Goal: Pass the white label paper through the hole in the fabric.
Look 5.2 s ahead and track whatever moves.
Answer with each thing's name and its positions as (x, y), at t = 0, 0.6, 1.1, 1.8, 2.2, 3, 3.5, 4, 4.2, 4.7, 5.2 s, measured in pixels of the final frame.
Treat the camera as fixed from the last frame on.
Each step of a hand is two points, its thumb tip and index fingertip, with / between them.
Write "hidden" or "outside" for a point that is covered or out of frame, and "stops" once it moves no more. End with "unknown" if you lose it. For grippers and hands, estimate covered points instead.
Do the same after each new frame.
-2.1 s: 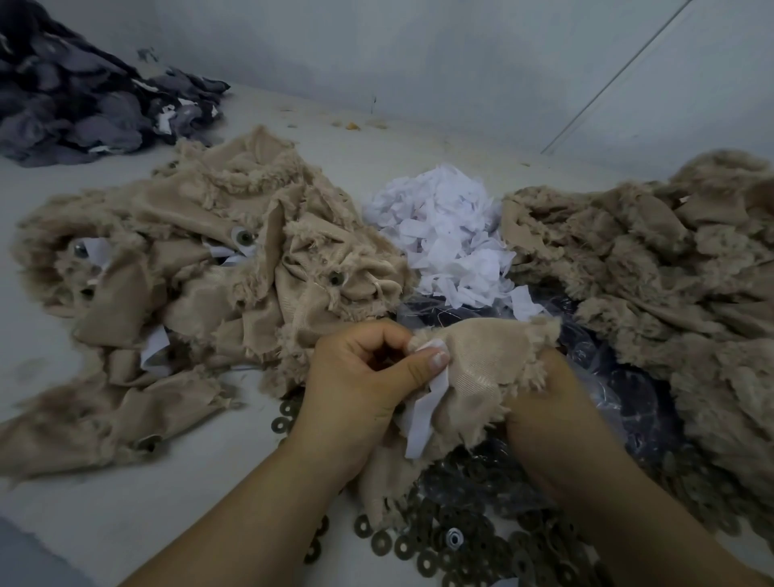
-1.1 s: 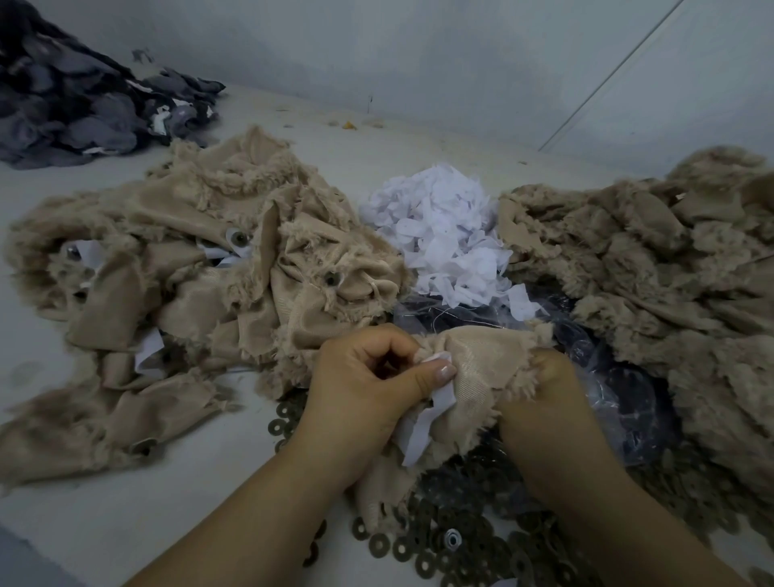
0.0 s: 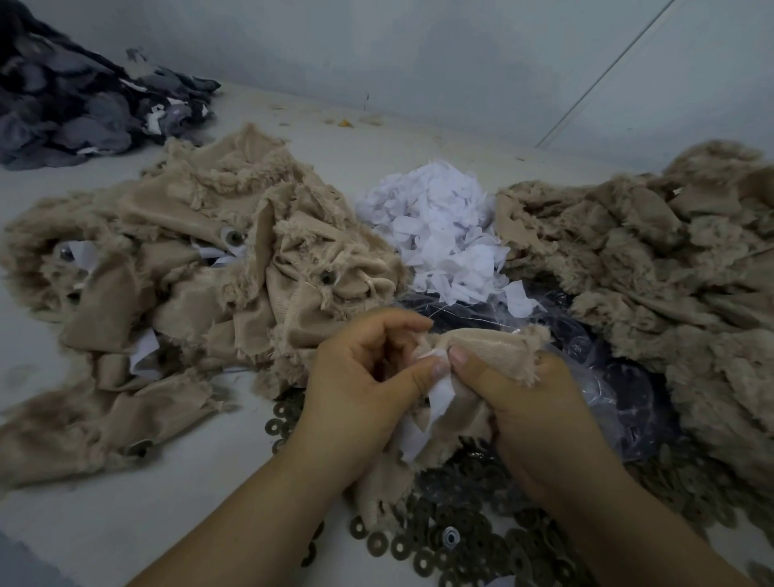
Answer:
tan furry fabric piece: (445, 411) (444, 416) (441, 420) (441, 424) (438, 425) (445, 428) (444, 420) (444, 421) stops
white label strip: (428, 411) (448, 431) (447, 432) (444, 435) (443, 435) (455, 436) (438, 419) (437, 421) (439, 421) (443, 418) (446, 419)
left hand: (442, 361)/(438, 328) (431, 359)/(433, 351) (434, 363)/(437, 354) (430, 359)/(435, 351) (428, 359)/(433, 351) (464, 402)/(447, 389) (447, 370)/(439, 371) (442, 369)/(435, 365) (436, 367)/(430, 358) (434, 360)/(437, 357) (436, 358)/(445, 353)
right hand: (455, 350)/(442, 344) (459, 347)/(450, 354) (444, 351)/(443, 355) (457, 360)/(438, 353) (457, 363)/(442, 355) (456, 350)/(455, 364) (450, 357)/(454, 374) (437, 382)/(433, 366) (438, 376)/(431, 360) (450, 365)/(439, 355) (453, 358)/(444, 355)

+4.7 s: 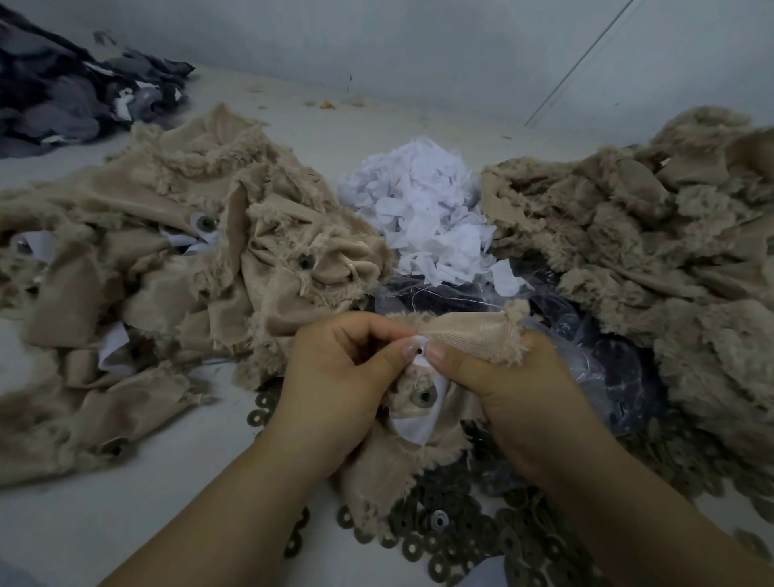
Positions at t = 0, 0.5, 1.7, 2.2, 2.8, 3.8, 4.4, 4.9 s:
tan furry fabric piece: (429, 409) (431, 410) (398, 413) (436, 416) (418, 425) (421, 421) (417, 376) (382, 193)
white label strip: (428, 402) (431, 402) (426, 411) (429, 428) (433, 424) (442, 425) (432, 345) hidden
clear plastic bag: (574, 366) (574, 366) (574, 366) (574, 366) (574, 366) (574, 366) (574, 366) (528, 352)
left hand: (417, 342)/(421, 340) (420, 340)/(429, 335) (326, 378)/(328, 386) (417, 344)/(423, 347) (414, 363)/(430, 346) (432, 367)/(438, 356) (421, 354)/(427, 280) (389, 201)/(392, 187)
right hand: (434, 348)/(423, 338) (438, 340)/(429, 337) (426, 342)/(419, 326) (423, 361)/(413, 339) (423, 354)/(422, 337) (432, 354)/(417, 341) (451, 321)/(427, 297) (415, 366)/(418, 320)

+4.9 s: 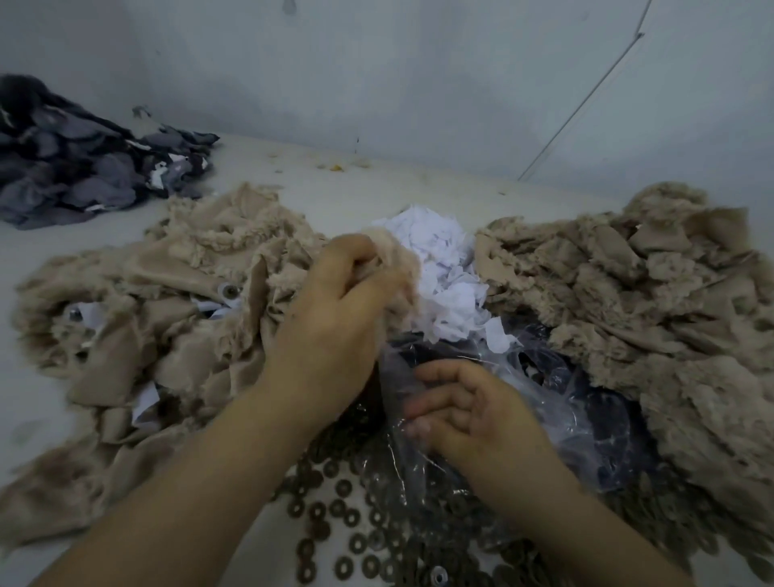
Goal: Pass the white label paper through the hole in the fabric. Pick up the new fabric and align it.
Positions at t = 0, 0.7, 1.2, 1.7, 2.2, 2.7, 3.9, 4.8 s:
tan furry fabric piece: (381, 278) (396, 338) (396, 338) (396, 338) (396, 338) (396, 338) (396, 338) (351, 294)
tan furry fabric piece: (701, 424) (701, 424) (692, 410) (682, 394) (682, 394) (479, 335) (461, 388) (456, 385)
clear plastic bag: (520, 405) (460, 445) (518, 445) (496, 476) (478, 478) (459, 485) stops
left hand: (387, 282)/(390, 266) (420, 345)/(414, 345) (496, 399)/(489, 401) (505, 416)/(501, 411) (486, 352)/(519, 378) (456, 313)/(475, 299) (394, 334)/(409, 340) (358, 323)/(348, 313)
right hand: (414, 421)/(416, 378) (487, 365)/(483, 342) unknown

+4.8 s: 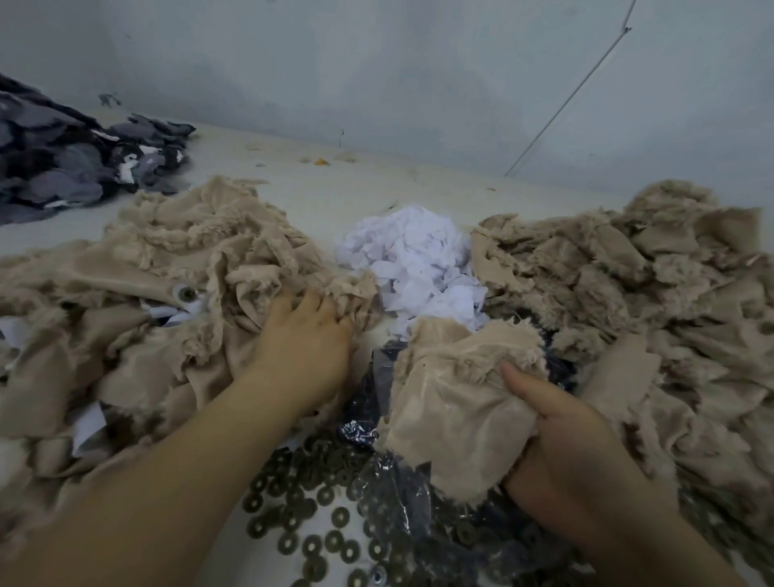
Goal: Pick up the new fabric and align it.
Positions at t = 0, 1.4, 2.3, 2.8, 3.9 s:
tan furry fabric piece: (345, 303) (334, 335) stops
tan furry fabric piece: (460, 399) (443, 399) (444, 411) (440, 420) (450, 418)
left hand: (351, 332)/(339, 320) (393, 343)/(400, 351) (444, 382)/(415, 377) (424, 364)/(429, 388) (438, 381)/(429, 409)
right hand: (496, 365)/(445, 364) (507, 347)/(409, 348) (460, 382)/(414, 369) (438, 397)/(412, 372) (469, 385)/(427, 366)

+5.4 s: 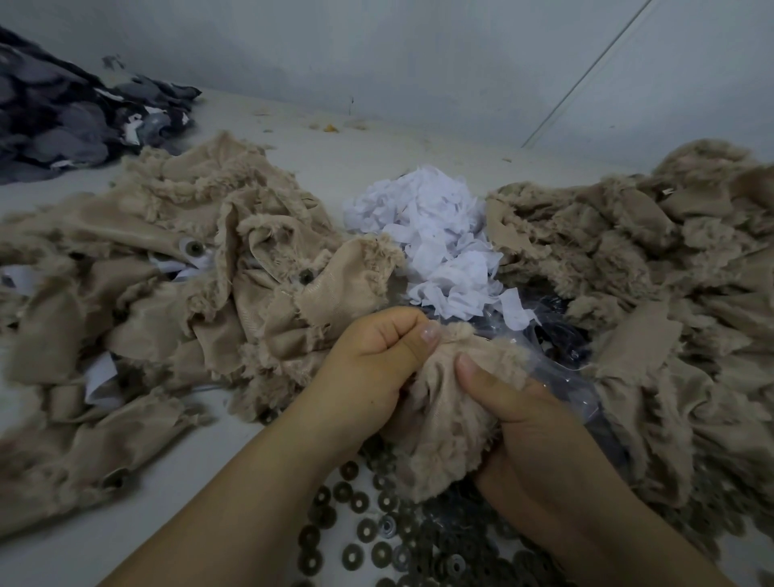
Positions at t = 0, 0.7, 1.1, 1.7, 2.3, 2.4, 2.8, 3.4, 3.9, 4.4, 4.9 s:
left hand: (437, 326)/(422, 368) (467, 345)/(438, 375) (441, 335)/(440, 366) (442, 339)/(430, 373) (446, 337)/(434, 376) (447, 338)/(442, 378) (456, 342)/(449, 372) (455, 344)/(446, 365) (453, 346)/(450, 367) (456, 348)/(451, 368) (451, 340)/(448, 359)
right hand: (454, 359)/(419, 339) (433, 383)/(418, 359) (464, 351)/(424, 340) (461, 356)/(431, 341) (456, 352)/(424, 342) (457, 352)/(422, 343) (456, 352)/(422, 342) (554, 299)/(538, 312) (538, 371)/(536, 348) (532, 377)/(522, 347) (499, 381)/(525, 410)

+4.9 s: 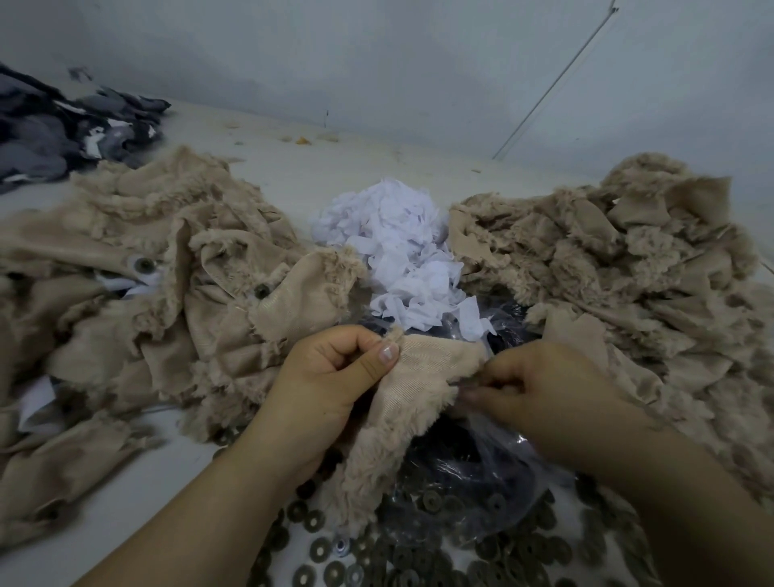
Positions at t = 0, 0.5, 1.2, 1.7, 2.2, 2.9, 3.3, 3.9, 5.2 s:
tan furry fabric piece: (399, 411) (405, 412) (418, 419) (424, 425) (412, 420) (413, 430) (413, 431) (412, 434) (402, 529)
left hand: (399, 352)/(398, 372) (402, 355)/(400, 375) (419, 359)/(410, 375) (426, 371)/(418, 385) (414, 360)/(404, 377) (412, 360)/(408, 387) (408, 354)/(400, 390) (399, 361)/(410, 357) (439, 373)/(436, 372)
right hand: (454, 390)/(477, 419) (426, 371)/(403, 353) (425, 383)/(415, 364) (426, 386)/(414, 370) (431, 363)/(402, 366) (423, 366)/(406, 360) (422, 365)/(408, 366) (420, 366)/(411, 370) (403, 472)/(396, 481)

